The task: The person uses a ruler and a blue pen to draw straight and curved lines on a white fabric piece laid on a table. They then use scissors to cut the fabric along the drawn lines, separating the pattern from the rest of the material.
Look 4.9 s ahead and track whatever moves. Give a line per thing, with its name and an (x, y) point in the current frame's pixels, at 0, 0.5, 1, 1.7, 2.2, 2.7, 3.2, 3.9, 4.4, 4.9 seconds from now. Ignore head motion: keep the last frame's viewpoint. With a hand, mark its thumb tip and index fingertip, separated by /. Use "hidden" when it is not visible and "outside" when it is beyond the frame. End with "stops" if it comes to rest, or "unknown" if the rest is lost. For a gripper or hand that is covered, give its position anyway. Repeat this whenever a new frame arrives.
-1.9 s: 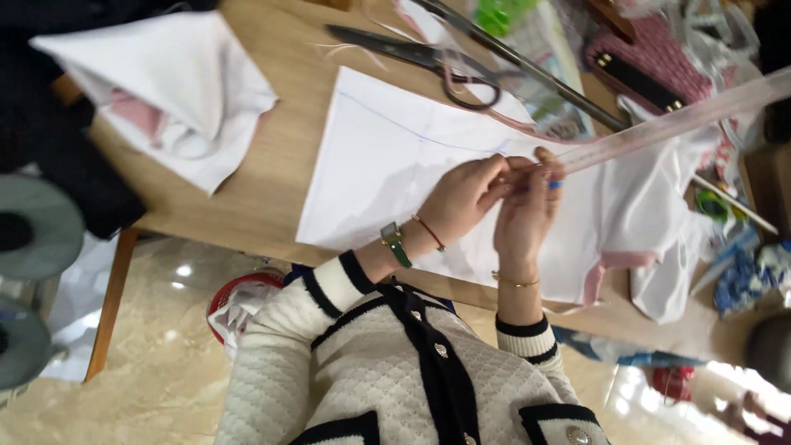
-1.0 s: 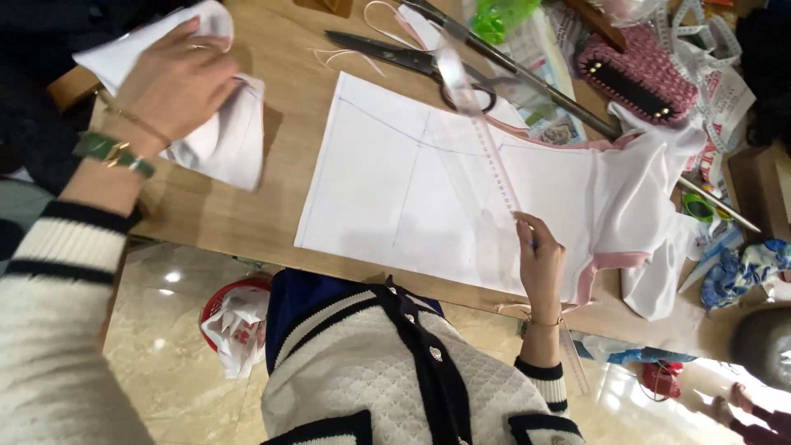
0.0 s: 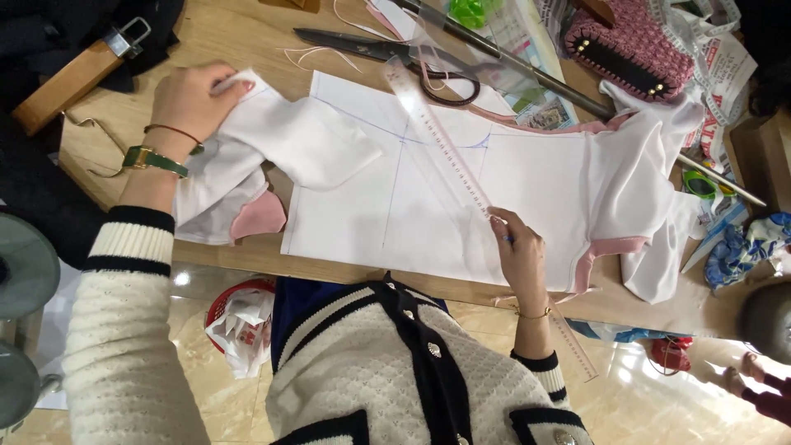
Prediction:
clear ruler with pink markings: (492, 220) (447, 222) (454, 229) (393, 228) (385, 197) (387, 184) (388, 185) (478, 187) (499, 197) (500, 186)
blue pen: (508, 237) (462, 235) (463, 236) (412, 245) (401, 202) (411, 183) (413, 181) (505, 197) (504, 187) (575, 232)
white garment piece with gathered pink cuff: (260, 148) (238, 159) (229, 188) (219, 175) (216, 177) (220, 172) (220, 172) (227, 169) (229, 172) (187, 142)
left hand: (249, 83)/(239, 85) (196, 181)/(190, 179) (147, 177)/(130, 167) (172, 128)/(146, 115) (214, 148)/(203, 126) (215, 148)/(218, 115) (215, 147)/(219, 114) (166, 164)/(127, 140) (128, 164)/(121, 159) unknown
right hand: (496, 222)/(490, 213) (446, 226)/(445, 216) (443, 227)/(444, 215) (396, 233)/(397, 222) (374, 196)/(383, 193) (376, 183)/(406, 168) (377, 183)/(409, 163) (478, 181)/(502, 174) (489, 180)/(506, 165) (571, 219)/(592, 208)

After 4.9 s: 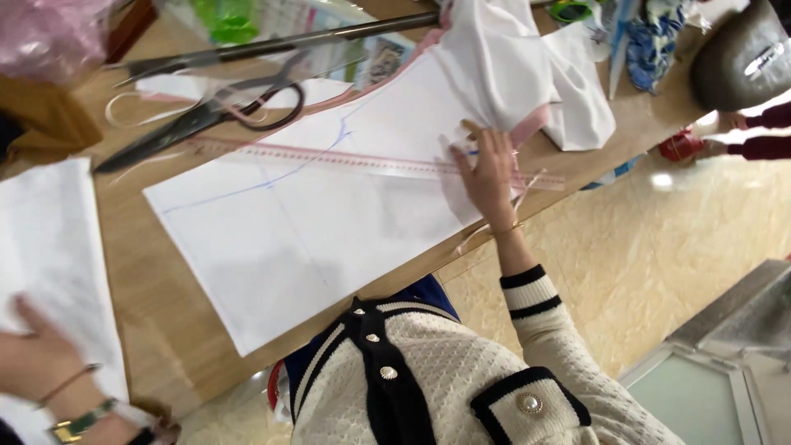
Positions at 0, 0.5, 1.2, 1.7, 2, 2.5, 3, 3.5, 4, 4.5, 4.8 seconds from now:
clear ruler with pink markings: (377, 163) (379, 164) (379, 164) (375, 170) (353, 219) (340, 254) (330, 253) stops
blue pen: (472, 151) (596, 72) (501, 126) (423, 171) (413, 217) (351, 206) (355, 194) stops
white garment piece with gathered pink cuff: (97, 327) (43, 329) stops
right hand: (456, 146)/(467, 123) (577, 73)/(612, 48) (598, 34)/(634, 9) (401, 186)/(393, 153) (388, 228)/(376, 210) (345, 222)/(335, 192) (437, 67)/(424, 49) (431, 65)/(432, 52) (431, 54)/(437, 45) (423, 52)/(429, 40) (415, 52)/(417, 33)

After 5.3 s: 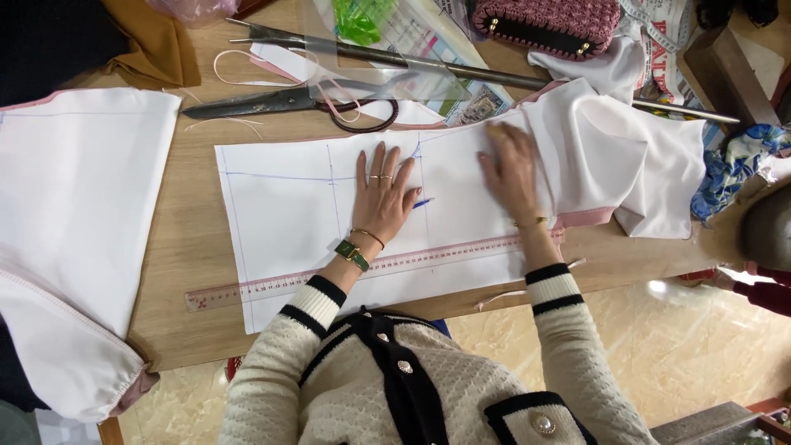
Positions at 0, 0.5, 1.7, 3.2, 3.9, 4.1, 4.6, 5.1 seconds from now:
large black scissors: (294, 99) (294, 99) (302, 98) (579, 105) (592, 114) (584, 126) (553, 134) (545, 135)
white garment piece with blue curved line: (429, 204) (434, 220) (434, 220) (436, 221) stops
left hand: (418, 187)/(410, 162) (422, 206)/(414, 175) (277, 270)/(242, 245) (539, 140)/(526, 124) (543, 160)/(542, 163) (545, 161)/(544, 159) (557, 159)/(552, 158) (559, 157)/(552, 160)
right hand: (479, 155)/(484, 132) (502, 168)/(516, 139) (381, 100)/(347, 73) (604, 114)/(562, 101) (611, 124)/(566, 125) (606, 138)/(554, 131) (574, 161)/(538, 124) (560, 147)/(527, 129)

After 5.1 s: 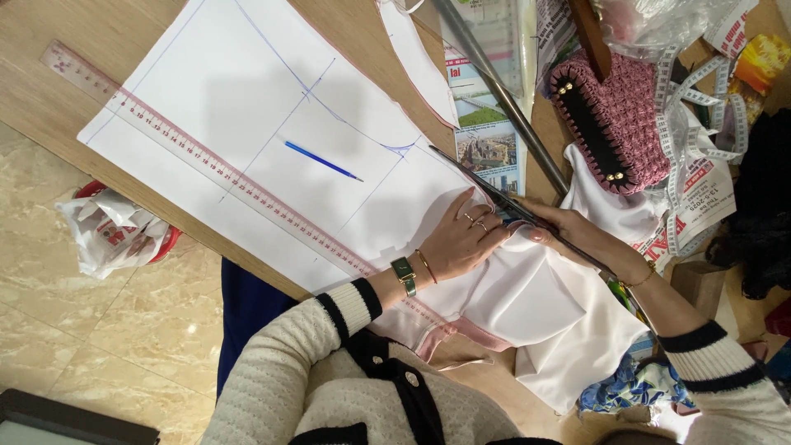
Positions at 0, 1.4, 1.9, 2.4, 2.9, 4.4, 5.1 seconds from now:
large black scissors: (517, 209) (504, 190) (512, 151) (513, 139) (518, 138) (496, 173) (467, 180)
left hand: (511, 235)/(503, 233) (483, 240)/(495, 214) (468, 243)/(470, 199) stops
right hand: (519, 230)/(508, 195) (510, 208)/(497, 204) (518, 177)/(498, 143) (519, 170)/(494, 143) (538, 152)/(521, 107) (494, 188)/(532, 206) (461, 194)/(491, 208)

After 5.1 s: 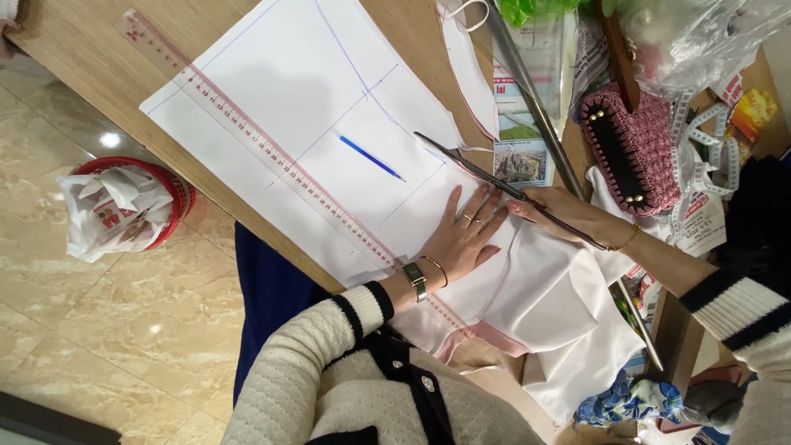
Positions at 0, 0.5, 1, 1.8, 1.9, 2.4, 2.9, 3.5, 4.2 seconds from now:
large black scissors: (507, 189) (477, 181) (465, 182) (429, 153) (422, 147) (408, 133) (382, 100) (391, 109) (377, 93)
left hand: (498, 247)/(509, 209) (498, 253)/(500, 220) (495, 267)/(498, 235) (486, 267)/(495, 239) (484, 267)/(492, 241) (448, 275)/(470, 251) (314, 24)/outside outside (302, 30)/outside
right hand: (503, 202)/(526, 218) (471, 192)/(483, 211) (459, 185)/(469, 208) (418, 167)/(435, 187) (403, 153)/(424, 176) (400, 136)/(414, 160) (380, 109)/(395, 152) (377, 117)/(403, 148) (371, 102)/(387, 138)

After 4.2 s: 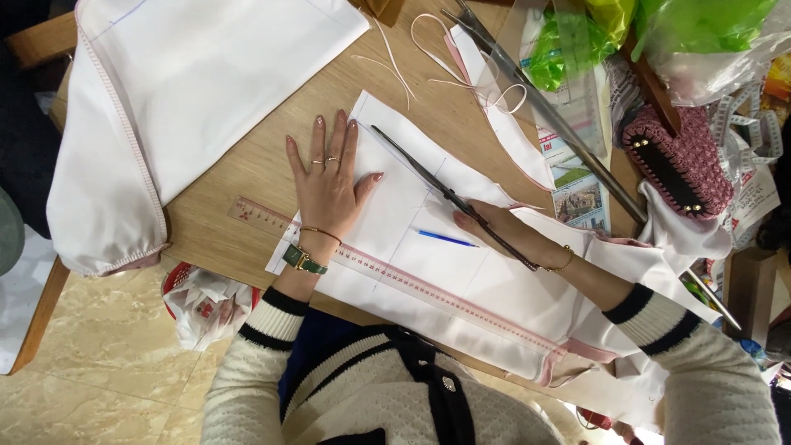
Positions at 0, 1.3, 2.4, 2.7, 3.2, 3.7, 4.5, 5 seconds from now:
large black scissors: (449, 194) (431, 180) (552, 254) (592, 229) (653, 239) (629, 223) (620, 221) (621, 219)
left hand: (382, 173)/(353, 122) (377, 155)/(346, 108) (486, 258)/(490, 214) (520, 284)/(517, 242) (556, 229)/(561, 224) (572, 239)/(572, 242) (569, 244)/(574, 247) (561, 246)/(568, 256)
right hand: (452, 211)/(462, 224) (430, 194)/(451, 216) (551, 280)/(564, 280) (585, 254)/(597, 254) (672, 264)/(642, 232) (655, 242)/(602, 227) (643, 243)/(598, 222) (651, 243)/(603, 213)

